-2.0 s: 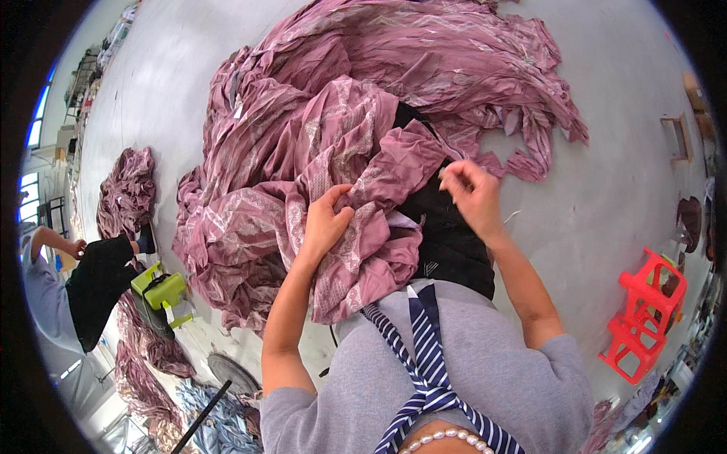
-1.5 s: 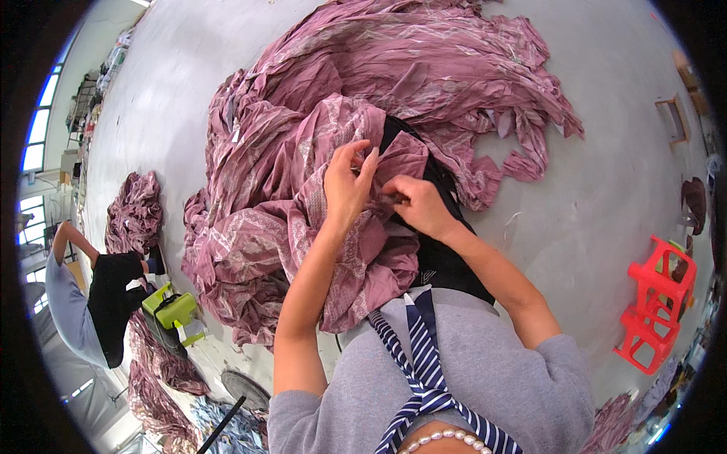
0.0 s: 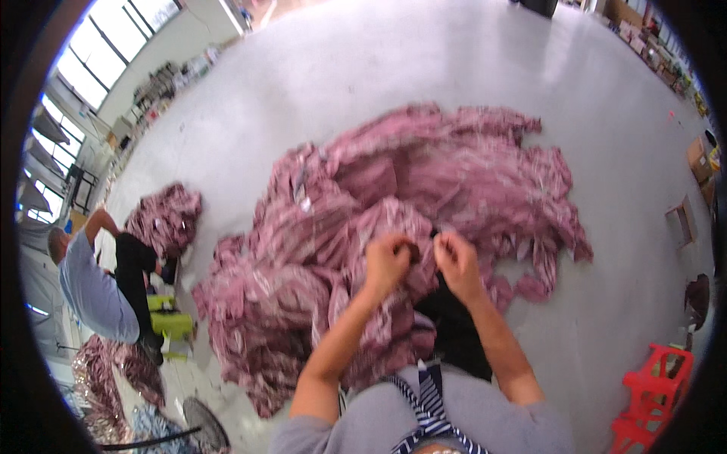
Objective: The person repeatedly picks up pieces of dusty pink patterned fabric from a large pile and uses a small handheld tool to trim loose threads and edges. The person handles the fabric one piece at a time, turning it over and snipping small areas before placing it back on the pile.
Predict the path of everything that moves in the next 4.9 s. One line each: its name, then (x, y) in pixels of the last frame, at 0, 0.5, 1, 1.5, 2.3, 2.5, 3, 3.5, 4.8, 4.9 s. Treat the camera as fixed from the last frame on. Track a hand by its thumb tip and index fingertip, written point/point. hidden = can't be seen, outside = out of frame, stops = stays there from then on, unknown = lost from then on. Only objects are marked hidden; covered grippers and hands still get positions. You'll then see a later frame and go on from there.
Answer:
small thread snips: (437, 236) (463, 246) (460, 256) (443, 265) (442, 269) (441, 272) (462, 252) (469, 241) (492, 223) (492, 223)
dusty pink patterned garment: (381, 278) (383, 297) (383, 295) (381, 300) (381, 302) (381, 302) (380, 303) (379, 304) (360, 298) (360, 296)
left hand: (398, 247)/(407, 240) (397, 268)/(409, 259) (408, 267)/(417, 260) (414, 267)/(422, 270) (414, 268)/(422, 271) (415, 270)/(425, 271) (416, 271)/(424, 278) (411, 262)/(421, 271) (293, 322)/(296, 314) (290, 316)/(293, 308)
right hand: (435, 245)/(434, 249) (447, 246)/(445, 250) (449, 251)/(458, 240) (439, 276)/(450, 257) (439, 283)/(448, 260) (439, 284)/(445, 262) (440, 267)/(450, 243) (442, 245)/(445, 244) (475, 228)/(478, 225) (476, 229)/(478, 226)

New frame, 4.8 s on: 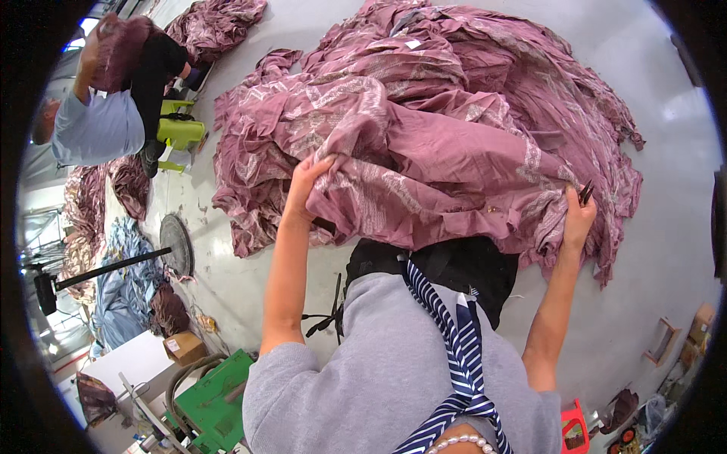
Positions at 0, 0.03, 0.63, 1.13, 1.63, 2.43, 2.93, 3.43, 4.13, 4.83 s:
small thread snips: (585, 195) (584, 195) (516, 203) (532, 157) (525, 153) (542, 129) (476, 201) (571, 174) (588, 214) (598, 245)
dusty pink patterned garment: (426, 176) (427, 174) (427, 163) (433, 156) (434, 153) (439, 134) (421, 139) (411, 130) (438, 126) (305, 110)
left hand: (332, 165)/(339, 157) (333, 157)/(340, 149) (398, 85)/(409, 80) (406, 154)/(397, 125) (385, 136)/(389, 130) (387, 38)/(385, 45) (320, 107)/(321, 106) (304, 102)/(294, 89) (470, 223)/(508, 181) (160, 136)/(149, 135)
right hand: (570, 187)/(571, 185) (569, 188)/(570, 186) (469, 205)/(482, 173) (511, 145)/(507, 144) (499, 154)/(498, 146) (517, 137)/(518, 111) (484, 189)/(483, 182) (556, 165)/(562, 162) (553, 205)/(558, 199) (595, 232)/(593, 229)

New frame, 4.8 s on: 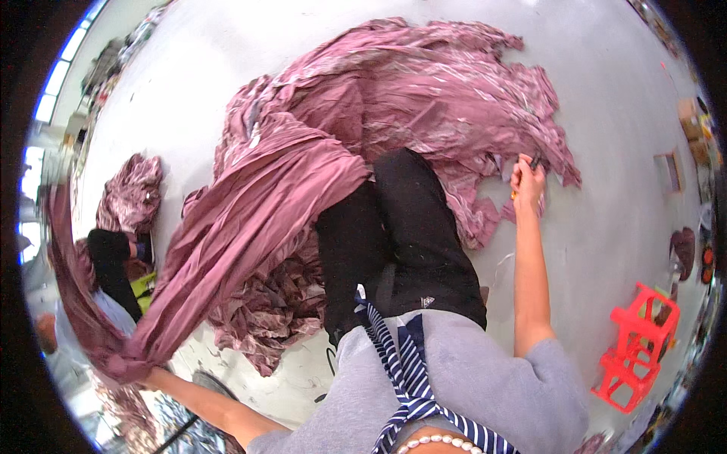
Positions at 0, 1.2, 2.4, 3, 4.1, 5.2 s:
small thread snips: (533, 166) hidden (258, 169) (457, 194) (406, 287) (407, 290)
dusty pink patterned garment: (233, 238) (280, 167) (222, 266) stops
dusty pink patterned garment with white label: hidden (473, 125) (357, 237) (357, 213) (355, 205) (361, 209)
left hand: (145, 319)/(137, 322) (201, 222)/(201, 220) (369, 246)/(375, 225) (300, 246)/(305, 230) (349, 252)/(350, 240) (321, 224)/(321, 226)
right hand: (521, 158)/(518, 157) (530, 144)/(531, 142) (253, 197)/(251, 188) (437, 197)/(433, 196) (410, 278)/(403, 273) (416, 275)/(402, 268)

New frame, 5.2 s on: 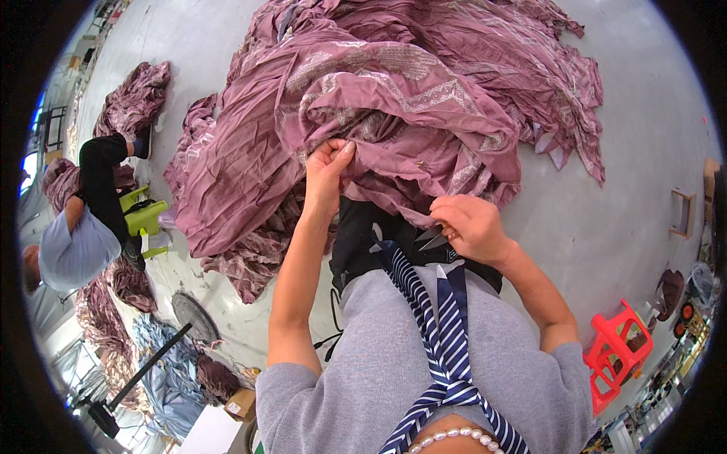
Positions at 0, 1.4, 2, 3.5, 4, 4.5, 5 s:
small thread snips: (437, 236) (487, 71) (469, 120) (454, 159) (451, 157) (440, 153) (459, 138)
left hand: (350, 142)/(349, 145) (394, 205)/(409, 164) (412, 199)/(427, 157) (410, 182)/(415, 149) (411, 184)/(416, 146) (411, 186)/(418, 152) (406, 192)/(417, 151)
right hand: (448, 222)/(439, 211) (478, 72)/(481, 63) (436, 122)/(442, 114) (448, 170)/(463, 153) (443, 170)/(461, 152) (435, 165)/(452, 147) (447, 151)/(461, 134)

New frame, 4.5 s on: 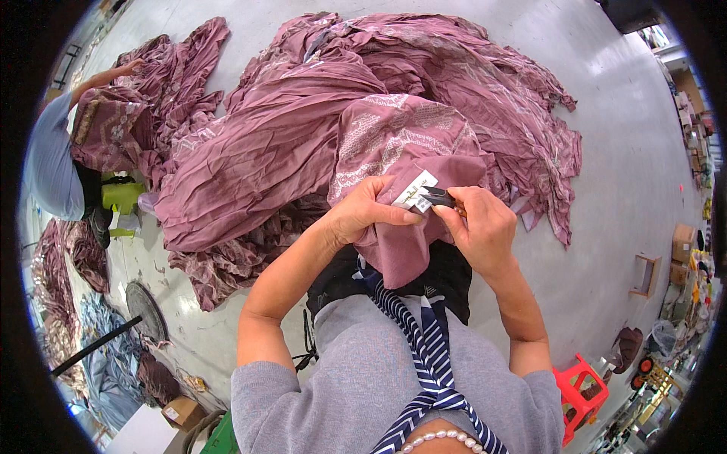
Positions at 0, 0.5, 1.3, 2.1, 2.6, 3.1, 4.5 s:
small thread snips: (443, 199) (462, 189) (420, 204) (522, 157) (426, 217) (450, 189) (382, 324)
dusty pink patterned garment with white label: (409, 176) (409, 176) (404, 169) (405, 175) (403, 170) (401, 174) (429, 194)
left hand: (413, 223)/(421, 194) (407, 227)/(420, 194) (399, 232)/(421, 188) (400, 240)/(422, 190) (378, 150)/(423, 185) (378, 156)/(420, 189) (353, 272)/(362, 243)
right hand: (437, 208)/(454, 195) (451, 198)/(464, 185) (419, 217)/(432, 199) (475, 154)/(481, 157) (425, 205)/(421, 196) (424, 186)/(433, 170) (365, 300)/(360, 281)

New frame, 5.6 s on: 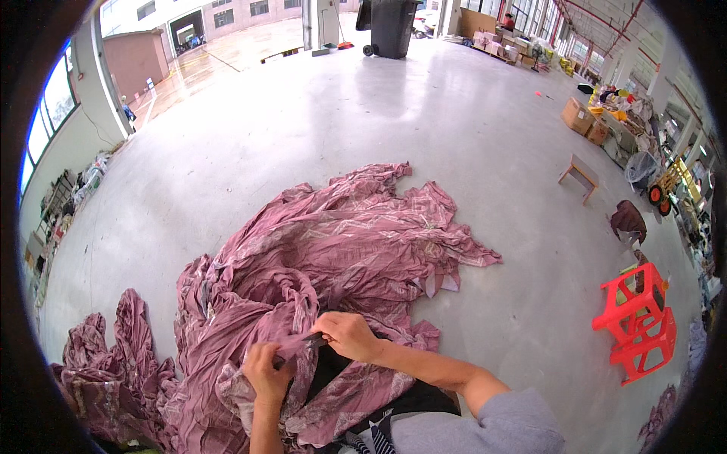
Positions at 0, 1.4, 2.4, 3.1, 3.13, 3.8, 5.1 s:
small thread snips: (317, 338) (321, 371) (300, 396) (334, 402) (334, 402) (345, 405) (316, 353)
dusty pink patterned garment with white label: (301, 363) (293, 380) (277, 381) (281, 386) (280, 386) (277, 394) (276, 389)
left hand: (286, 361)/(278, 352) (295, 394)/(291, 381) (277, 396)/(270, 385) (292, 401)/(272, 382) (294, 400)/(274, 381) (270, 388)/(258, 392) (272, 392)/(268, 383)
right hand: (323, 339)/(316, 334) (310, 378)/(312, 375) (298, 399)/(295, 387) (328, 399)/(319, 394) (328, 400)/(319, 395) (339, 401)/(329, 396) (295, 360)/(297, 363)

